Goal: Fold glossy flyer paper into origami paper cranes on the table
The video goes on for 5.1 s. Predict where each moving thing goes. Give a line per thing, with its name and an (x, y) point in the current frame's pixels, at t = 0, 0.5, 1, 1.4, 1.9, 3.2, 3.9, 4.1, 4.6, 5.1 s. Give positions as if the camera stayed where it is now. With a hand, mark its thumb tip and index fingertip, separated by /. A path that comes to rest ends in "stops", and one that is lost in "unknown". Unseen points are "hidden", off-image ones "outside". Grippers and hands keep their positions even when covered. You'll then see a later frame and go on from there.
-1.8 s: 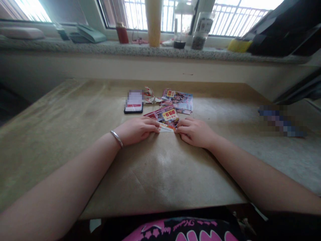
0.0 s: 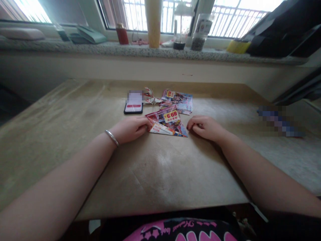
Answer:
glossy flyer sheet: (168, 123) (173, 128) (171, 130) (166, 126) (168, 126) (175, 122) (177, 124) stops
left hand: (145, 128)/(151, 130) (154, 129)/(162, 132) (154, 128)/(159, 123) (156, 126)/(159, 122) (159, 139)/(164, 132) (160, 142)/(168, 133) (162, 140)/(168, 133) (160, 141)/(168, 132) (159, 141)/(169, 133) (160, 139)/(169, 134)
right hand: (193, 127)/(189, 131) (188, 121)/(180, 115) (186, 126)/(183, 127) (182, 133)/(178, 132) (180, 136)/(177, 135) (177, 138)/(174, 139) (183, 128)/(187, 129) stops

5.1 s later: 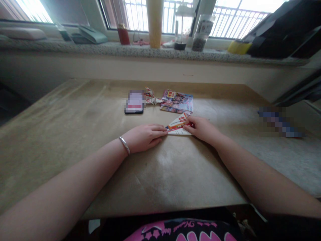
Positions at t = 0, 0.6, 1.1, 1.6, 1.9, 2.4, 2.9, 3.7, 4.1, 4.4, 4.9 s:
right hand: (185, 127)/(188, 129) (187, 126)/(191, 129) (175, 129)/(177, 130) (174, 130)/(176, 130) (173, 130)/(177, 131) (173, 130)/(177, 131) (173, 130)/(177, 131) (173, 130)/(177, 131) (173, 130)/(177, 131) (171, 131)/(176, 131) (171, 131)/(174, 131)

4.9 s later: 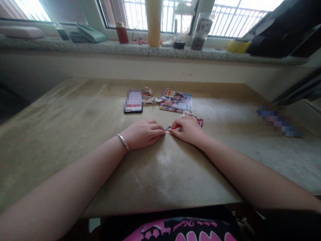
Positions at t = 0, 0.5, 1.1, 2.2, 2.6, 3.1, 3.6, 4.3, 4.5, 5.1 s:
left hand: (161, 136)/(166, 135) (161, 136)/(165, 135) (157, 136)/(160, 137) (160, 138)/(166, 136) (161, 138)/(166, 136) (161, 137)/(168, 135) (157, 135)/(162, 136) stops
right hand: (170, 130)/(174, 130) (170, 130)/(173, 130) (169, 131)/(173, 130) (172, 131)/(170, 132) (174, 133)/(169, 135) (180, 134)/(175, 137) (180, 133)/(173, 135) (181, 131)/(178, 134) (182, 131)/(180, 134) (183, 131)/(181, 135)

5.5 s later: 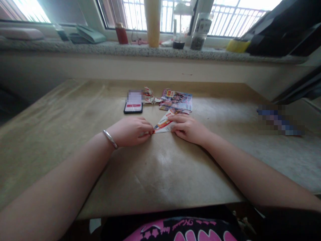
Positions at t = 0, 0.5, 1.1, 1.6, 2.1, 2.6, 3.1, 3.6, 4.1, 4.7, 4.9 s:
left hand: (150, 135)/(153, 136) (152, 135)/(154, 137) (152, 135)/(153, 137) (150, 136)/(151, 138) (149, 136)/(151, 138) (148, 137)/(148, 140) (148, 136)/(149, 139) (154, 133)/(162, 129) (161, 144)/(170, 137) (160, 142)/(170, 133) (162, 142)/(171, 134)
right hand: (176, 130)/(172, 133) (177, 130)/(173, 132) (185, 130)/(178, 133) (192, 128)/(181, 132) (195, 126)/(185, 132) (196, 126)/(187, 132) (188, 126)/(187, 127) (182, 126)/(177, 123) (185, 122)/(177, 118) (187, 116)/(182, 122) (182, 128)/(181, 127)

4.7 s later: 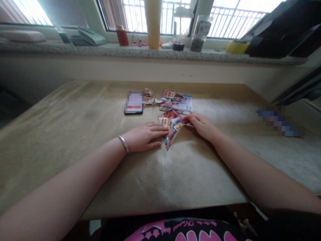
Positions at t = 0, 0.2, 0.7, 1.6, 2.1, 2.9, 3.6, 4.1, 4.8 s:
glossy flyer sheet: (171, 127) (171, 128) (171, 131) (169, 132) (167, 131) (165, 129) (165, 122) (164, 122) (163, 121)
left hand: (161, 143)/(171, 134) (162, 143)/(171, 135) (162, 138)/(165, 129) (162, 132)/(162, 114) (155, 133)/(157, 134) (146, 131)/(146, 132) (153, 126)/(144, 126) (148, 126)/(144, 124) (141, 126)/(143, 126)
right hand: (187, 117)/(182, 123) (183, 129)/(181, 128) (180, 132)/(175, 129) (178, 134)/(168, 129) (178, 134)/(171, 129) (182, 133)/(176, 131) (176, 127)/(183, 129) (180, 127)/(185, 129) (185, 128)/(186, 129)

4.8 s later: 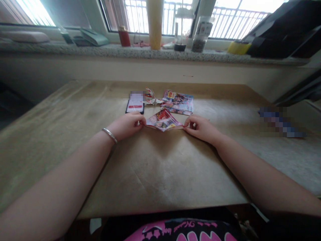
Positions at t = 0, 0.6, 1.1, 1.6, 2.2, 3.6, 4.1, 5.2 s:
left hand: (143, 126)/(144, 126) (152, 136)/(157, 133) (157, 141)/(162, 136) (157, 144)/(155, 139) (160, 130)/(156, 136) (159, 127)/(153, 129) (158, 126)/(152, 128) (157, 130)/(155, 130)
right hand: (186, 129)/(186, 129) (182, 135)/(179, 133) (176, 138)/(173, 139) (177, 134)/(175, 137) (174, 135)/(172, 137) (173, 133)/(168, 132) stops

